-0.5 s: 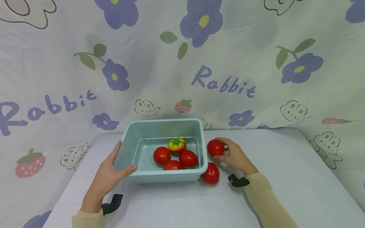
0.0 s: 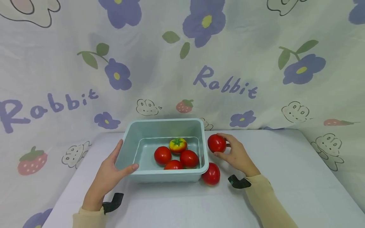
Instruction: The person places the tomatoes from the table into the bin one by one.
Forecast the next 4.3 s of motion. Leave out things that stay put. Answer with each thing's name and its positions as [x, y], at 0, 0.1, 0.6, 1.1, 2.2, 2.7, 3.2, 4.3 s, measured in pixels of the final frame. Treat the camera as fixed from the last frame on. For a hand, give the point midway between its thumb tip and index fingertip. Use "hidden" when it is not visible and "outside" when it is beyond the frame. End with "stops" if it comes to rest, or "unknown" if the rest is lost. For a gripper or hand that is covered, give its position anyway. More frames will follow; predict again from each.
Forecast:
red tomato: [216, 143] [216, 142] [217, 139] [216, 136] [195, 151] [191, 164] stops
right hand: [210, 145] [210, 144] [210, 140] [209, 138] [190, 152] [193, 150] [202, 145] [209, 163]

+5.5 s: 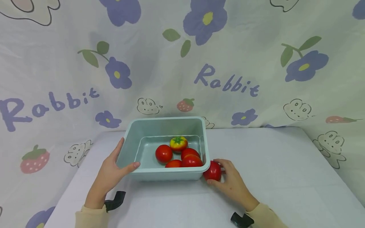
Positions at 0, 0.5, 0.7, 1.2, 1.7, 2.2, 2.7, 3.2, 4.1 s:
red tomato: [213, 172] [214, 171] [215, 170] [217, 166] [221, 160] [221, 152] [223, 144] [217, 136] [202, 130]
right hand: [204, 172] [205, 170] [207, 170] [209, 167] [214, 161] [216, 154] [218, 145] [213, 137] [196, 131]

